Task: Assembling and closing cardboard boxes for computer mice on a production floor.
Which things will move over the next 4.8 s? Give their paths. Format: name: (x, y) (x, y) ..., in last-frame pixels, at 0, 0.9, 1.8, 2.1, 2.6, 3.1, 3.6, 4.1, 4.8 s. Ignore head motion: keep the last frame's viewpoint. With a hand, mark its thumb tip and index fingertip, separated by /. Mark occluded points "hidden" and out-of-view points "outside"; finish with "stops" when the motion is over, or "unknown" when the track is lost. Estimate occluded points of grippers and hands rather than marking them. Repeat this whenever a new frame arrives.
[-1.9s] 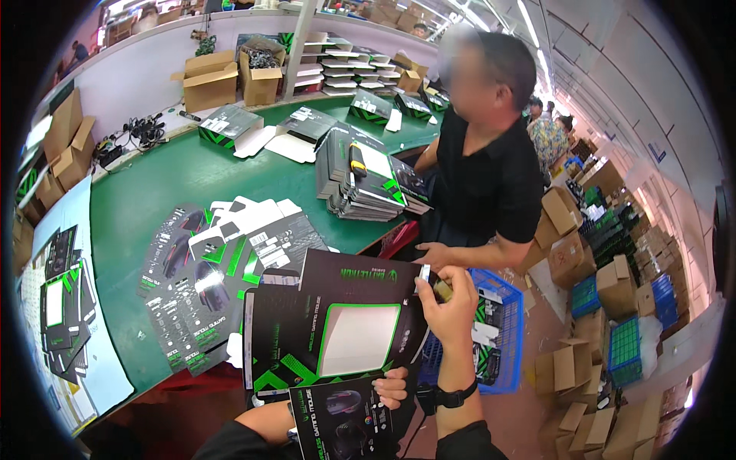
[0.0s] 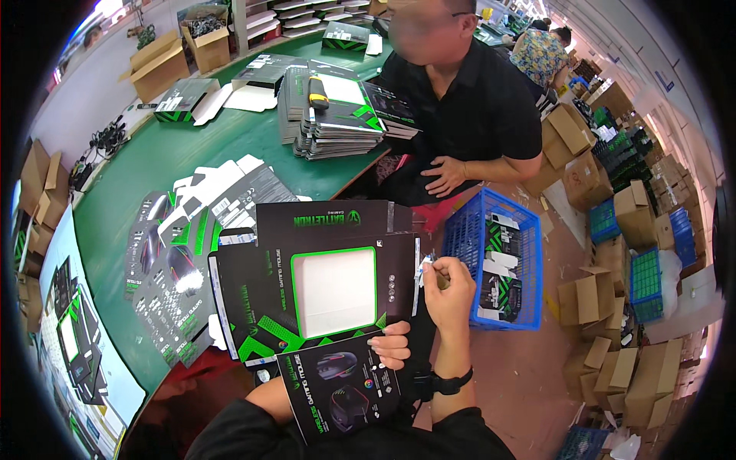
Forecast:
black and green mouse box: (320, 297) (167, 253) (286, 310) (295, 315) (377, 326) (429, 320) (411, 314) stops
white tape backing strip: (428, 263) (386, 266) hidden hidden hidden hidden hidden hidden hidden
left hand: (383, 326)/(383, 331) (242, 245)/(251, 249) (254, 273)/(237, 278) (282, 293)/(258, 297) (359, 355)/(332, 291) (427, 359)/(426, 305) (397, 327)/(397, 306) (397, 326)/(400, 315) (395, 319)/(401, 308)
right hand: (428, 265)/(437, 267) (389, 291)/(402, 280) (446, 273)/(438, 237) (458, 274)/(460, 238) (419, 301)/(445, 293) (426, 307)/(439, 304) (450, 319)/(458, 308) (434, 323)/(442, 308) (432, 331)/(445, 308)

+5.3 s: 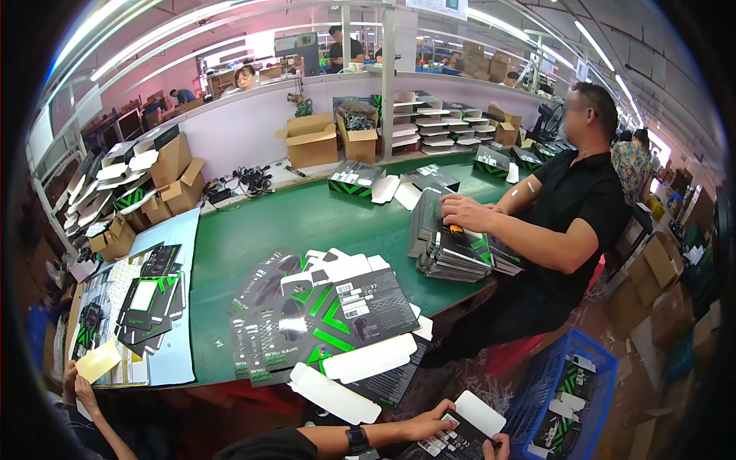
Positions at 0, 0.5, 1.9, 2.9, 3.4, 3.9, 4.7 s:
black and green mouse box: (460, 435) (458, 437) (444, 449) outside outside outside (397, 313)
left hand: (455, 423)/(454, 414) (453, 415)/(454, 410) (446, 424)/(450, 427) (440, 435)/(442, 433) (436, 439)/(438, 437) (437, 442)/(438, 438) (385, 303)/(358, 249)
right hand: (486, 442)/(489, 438) (482, 439)/(499, 432) (485, 440)/(479, 439) (481, 448)/(468, 446) (465, 452)/(458, 451) (470, 457)/(464, 456) (536, 424)/(528, 425)

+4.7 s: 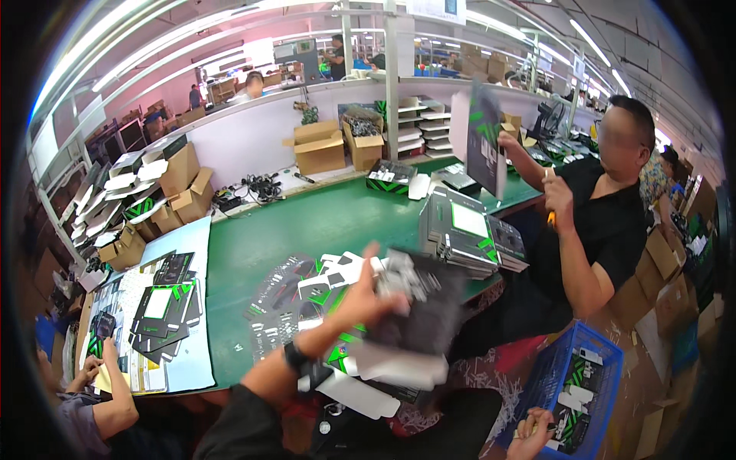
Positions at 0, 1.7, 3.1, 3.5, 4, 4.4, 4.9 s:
black and green mouse box: (412, 308) (366, 195) stops
black and green mouse box: (328, 308) (346, 313) (380, 438) (379, 409) (324, 312) (345, 358) (341, 363)
white tape backing strip: hidden hidden (419, 405) (441, 375) (469, 331) (455, 291) (442, 301)
left hand: (399, 299)/(370, 250) (342, 304)/(323, 280) (405, 424)/(403, 394) (401, 399)/(395, 369) (360, 340)/(369, 343) (378, 360)/(385, 365) (384, 377)/(387, 383)
right hand: (546, 411)/(538, 412) (443, 409)/(443, 406) (432, 409)/(440, 402) (445, 429)/(444, 426) (471, 329)/(478, 325) (459, 294)/(468, 292) (446, 300)/(463, 301)

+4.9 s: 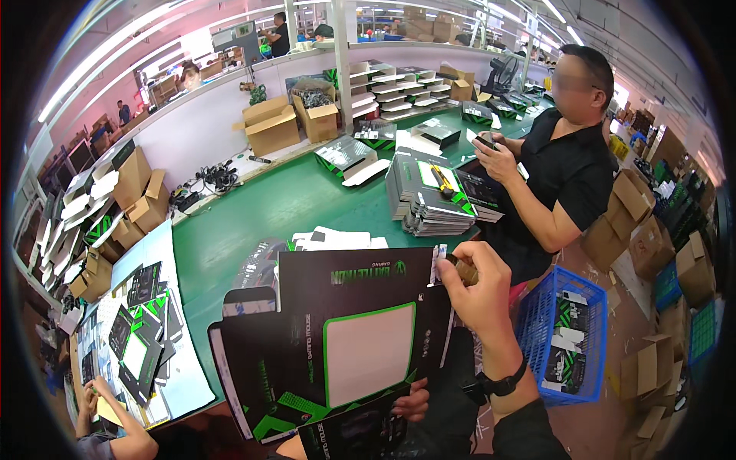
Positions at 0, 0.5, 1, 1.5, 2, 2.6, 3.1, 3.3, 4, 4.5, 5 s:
black and green mouse box: (345, 345) (337, 351) (313, 347) (306, 351) (332, 329) (353, 309) (386, 379) (378, 379) (498, 318) (440, 341) (425, 356)
white tape backing strip: (438, 262) (434, 315) (433, 300) (431, 307) (424, 296) hidden hidden hidden hidden hidden hidden
left hand: (389, 351)/(394, 356) (388, 372)/(388, 379) (391, 379)/(371, 397) (386, 376)/(383, 387) (331, 324)/(343, 335) (283, 297)/(281, 310) (420, 355)/(401, 349) (412, 351)/(393, 343) (478, 386)/(455, 317) (408, 381)/(406, 359) (397, 391)/(402, 375)
right hand: (442, 260)/(460, 258) (424, 324)/(450, 321) (434, 301)/(441, 301) (417, 325)/(438, 321) (421, 320)/(437, 324) (507, 343)/(528, 328) (434, 368)/(441, 345) (424, 374)/(436, 354) (471, 370)/(500, 364) (495, 316)/(499, 304) (465, 348)/(466, 338)

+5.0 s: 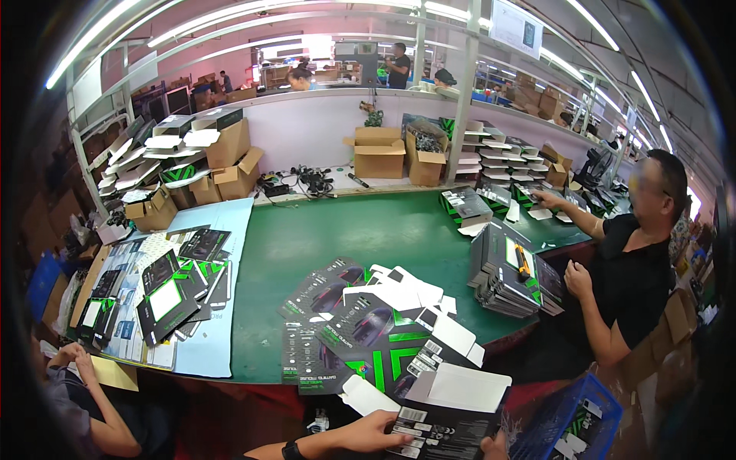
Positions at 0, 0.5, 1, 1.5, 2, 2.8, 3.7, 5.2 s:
black and green mouse box: (449, 416) (446, 429) (451, 450) outside outside outside outside (427, 219)
left hand: (413, 439)/(421, 426) (415, 441)/(425, 426) (443, 433)/(436, 433) (444, 440)/(441, 425) (435, 432)/(434, 424) (428, 446)/(434, 440) (422, 445)/(427, 440) (407, 327)/(393, 275)
right hand: (486, 421)/(490, 413) (473, 436)/(486, 419) (477, 453)/(475, 448) (481, 446)/(484, 436) (468, 440)/(467, 441) (477, 446)/(466, 443) (479, 445)/(463, 445) (516, 436)/(498, 445)

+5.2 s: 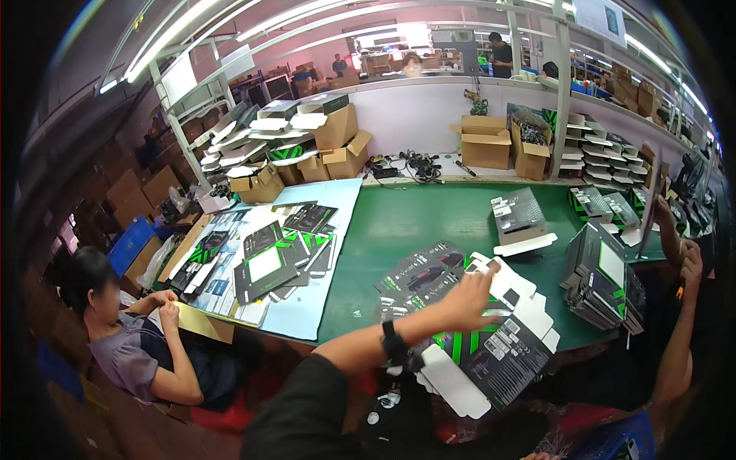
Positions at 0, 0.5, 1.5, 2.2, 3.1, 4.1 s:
black and green mouse box: (471, 336) (475, 333) (487, 393) (469, 436) (474, 363) (484, 378)
white tape backing strip: hidden hidden hidden (516, 419) (596, 378) hidden
left hand: (494, 316)/(489, 261) (469, 354)/(474, 306) (494, 382)/(496, 358) (485, 439)/(499, 438) (485, 403)/(483, 410) (485, 430)/(477, 434)
right hand: (560, 453)/(541, 457) (549, 429)/(523, 447) (523, 433)/(538, 424) (518, 426)/(537, 422) (589, 381)/(596, 384) (552, 386)/(566, 389)

